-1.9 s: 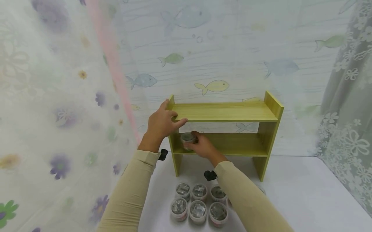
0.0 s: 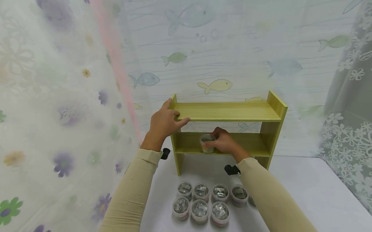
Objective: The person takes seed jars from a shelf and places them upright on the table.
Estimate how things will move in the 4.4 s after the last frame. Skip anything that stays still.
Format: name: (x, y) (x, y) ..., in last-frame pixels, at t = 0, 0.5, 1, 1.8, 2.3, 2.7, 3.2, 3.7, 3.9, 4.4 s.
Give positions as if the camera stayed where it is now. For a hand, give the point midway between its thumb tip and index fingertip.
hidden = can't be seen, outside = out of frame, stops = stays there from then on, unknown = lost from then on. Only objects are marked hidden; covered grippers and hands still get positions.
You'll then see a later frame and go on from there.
small clear seed jar with foil packets: (207, 143) (213, 144) (218, 146) (230, 156) (241, 175) (245, 185) (248, 210) (244, 217) stops
right hand: (205, 141) (208, 140) (213, 143) (226, 155) (236, 172) (240, 184) (243, 208) (241, 216) (242, 216) (239, 215)

